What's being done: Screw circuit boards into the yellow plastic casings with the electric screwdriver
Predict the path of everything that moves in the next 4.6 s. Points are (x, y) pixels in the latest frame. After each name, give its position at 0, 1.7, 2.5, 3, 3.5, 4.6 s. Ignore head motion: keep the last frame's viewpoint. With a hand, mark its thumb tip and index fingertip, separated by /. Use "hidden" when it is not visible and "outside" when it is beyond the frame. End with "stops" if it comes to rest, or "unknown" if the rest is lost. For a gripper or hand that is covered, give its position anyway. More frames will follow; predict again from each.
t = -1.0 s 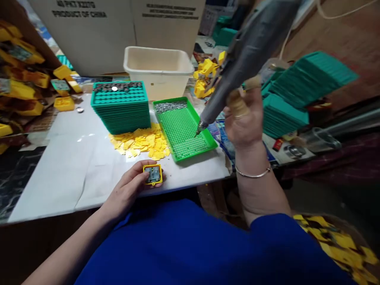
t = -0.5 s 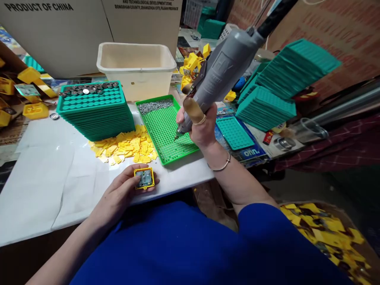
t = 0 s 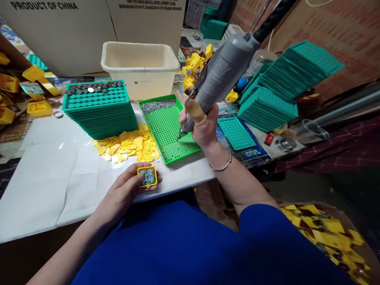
gray electric screwdriver: (221, 74) (203, 58) stops
yellow plastic casing: (147, 177) (117, 180) (118, 181) (116, 190) (112, 193) (102, 181)
left hand: (146, 172)/(150, 166) (121, 176)/(128, 171) (113, 177)/(123, 169) (112, 185)/(118, 178) (109, 197)/(114, 177) (117, 186)/(101, 168)
right hand: (185, 101)/(184, 110) (161, 141)/(162, 122) (114, 90)/(111, 92) unknown

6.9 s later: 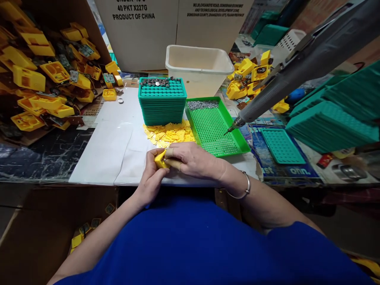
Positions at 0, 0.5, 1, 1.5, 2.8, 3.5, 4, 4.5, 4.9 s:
gray electric screwdriver: (306, 65) (306, 65) (306, 65) (306, 65) (306, 65) (306, 65) (306, 65) (306, 65) (342, 51)
yellow plastic casing: (161, 160) (160, 166) (149, 164) (154, 162) (178, 163) (177, 166) (177, 168) (182, 167) (191, 164)
flat yellow battery cover: hidden hidden hidden (167, 142) (178, 160) (177, 164) (176, 165) (181, 163) (190, 160)
left hand: (167, 169)/(163, 152) (165, 172)/(169, 160) (152, 160)/(154, 154) (157, 156)/(159, 152) (181, 166)/(182, 159) (181, 169)/(181, 162) (180, 170)/(181, 163) (187, 167)/(185, 161) (200, 162)/(194, 158)
right hand: (166, 161)/(167, 164) (163, 165)/(173, 161) (164, 142)/(164, 146) (166, 145)/(166, 145) (179, 162)/(174, 154) (178, 164)/(174, 159) (175, 165)/(176, 163) (315, 100)/(264, 88) (266, 89)/(261, 92)

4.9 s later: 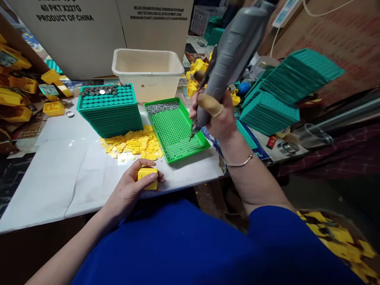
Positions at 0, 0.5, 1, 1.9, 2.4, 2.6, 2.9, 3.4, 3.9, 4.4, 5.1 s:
gray electric screwdriver: (230, 60) (217, 79) (228, 65) (195, 99) (198, 120) (203, 98) (202, 74) (190, 75) stops
yellow plastic casing: (148, 178) (147, 177) (148, 172) (146, 175) (119, 194) outside hidden hidden hidden hidden hidden
yellow plastic casing: (54, 108) (54, 108) (54, 108) (54, 108) (54, 108) (54, 108) (54, 113) (72, 163) (72, 197) (57, 173) (124, 189)
small green circuit board: (49, 90) (49, 90) (49, 90) (49, 90) (49, 90) (49, 90) (49, 90) (73, 145) (76, 178) (66, 147) (111, 172)
flat yellow battery cover: (148, 173) (146, 172) (147, 167) (146, 170) (120, 186) hidden hidden hidden hidden hidden hidden
small round black buzzer: (69, 114) (69, 114) (69, 114) (69, 114) (69, 114) (69, 114) (69, 114) (65, 135) hidden hidden (136, 176)
left hand: (157, 173)/(153, 169) (157, 170)/(154, 170) (151, 170)/(151, 164) (151, 172)/(153, 165) (124, 190)/(131, 185) (49, 213)/(62, 213) (56, 121)/(59, 118) (71, 171)/(71, 171) (63, 213)/(65, 214) (59, 180)/(52, 182) (119, 199)/(114, 185)
right hand: (195, 95)/(198, 96) (183, 103)/(185, 108) (182, 95)/(185, 103) (151, 131)/(148, 138) (172, 128)/(154, 135) (180, 109)/(177, 115) (170, 115)/(175, 81) (122, 183)/(98, 183) (80, 170)/(85, 172) (85, 148)/(79, 139) (137, 177)/(139, 179)

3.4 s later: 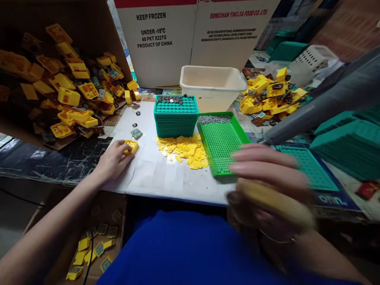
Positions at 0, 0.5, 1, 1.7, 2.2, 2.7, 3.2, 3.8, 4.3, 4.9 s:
yellow plastic casing: (131, 147) (129, 175) (126, 153) (168, 182) (165, 176) (164, 176) (171, 174) (168, 181) (169, 168) (170, 171)
small green circuit board: (137, 134) (137, 160) (137, 135) (163, 164) (163, 160) (162, 160) (177, 159) (177, 171) (178, 182) (179, 179)
small round black buzzer: (135, 125) hidden hidden (178, 174) (175, 175) (178, 169) (176, 176) hidden hidden hidden
left hand: (134, 154)/(132, 153) (128, 184)/(128, 186) (134, 159)/(128, 159) (167, 189)/(165, 176) (166, 184)/(162, 171) (165, 184)/(163, 170) (177, 185)/(174, 166) (174, 186)/(173, 171) (174, 170)/(173, 160) (179, 174)/(173, 165)
right hand: (197, 178)/(187, 171) (139, 155)/(141, 158) (153, 139)/(149, 131) (182, 175)/(182, 178) (175, 178)/(178, 175) (178, 172)/(176, 170) (176, 178)/(175, 176) (185, 176)/(177, 169) (179, 190)/(171, 179) (186, 186)/(180, 181)

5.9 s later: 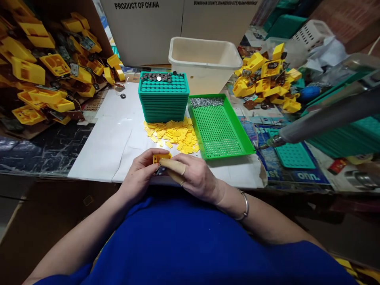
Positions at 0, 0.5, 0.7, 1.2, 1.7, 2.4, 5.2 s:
yellow plastic casing: (161, 161) (161, 164) (161, 164) (164, 161) (171, 164) (182, 163) (165, 156)
small green circuit board: (160, 169) (160, 165) (159, 164) (165, 164) (171, 164) (182, 162) hidden
left hand: (166, 165)/(167, 154) (160, 162)/(167, 153) (158, 165)/(167, 153) (166, 168)/(170, 154) (172, 167)/(179, 154) (182, 161)/(186, 153) (169, 150)/(171, 151)
right hand: (169, 172)/(159, 164) (165, 165)/(158, 159) (162, 166)/(158, 161) (168, 166)/(165, 164) (170, 161)/(168, 160) (304, 84)/outside (215, 133)/(205, 120)

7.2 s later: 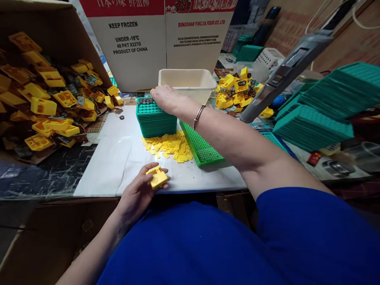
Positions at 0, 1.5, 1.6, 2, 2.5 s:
yellow plastic casing: (157, 177) (157, 166) (158, 167) (158, 175) (144, 175)
left hand: (154, 174)/(158, 165) (167, 172)/(157, 157) (168, 174)/(160, 159) (162, 176)/(164, 165) (145, 172)/(147, 168)
right hand: (159, 94)/(154, 98) (160, 168)/(158, 170) (160, 168)/(162, 172) (160, 171)/(168, 169) (153, 149)/(150, 151)

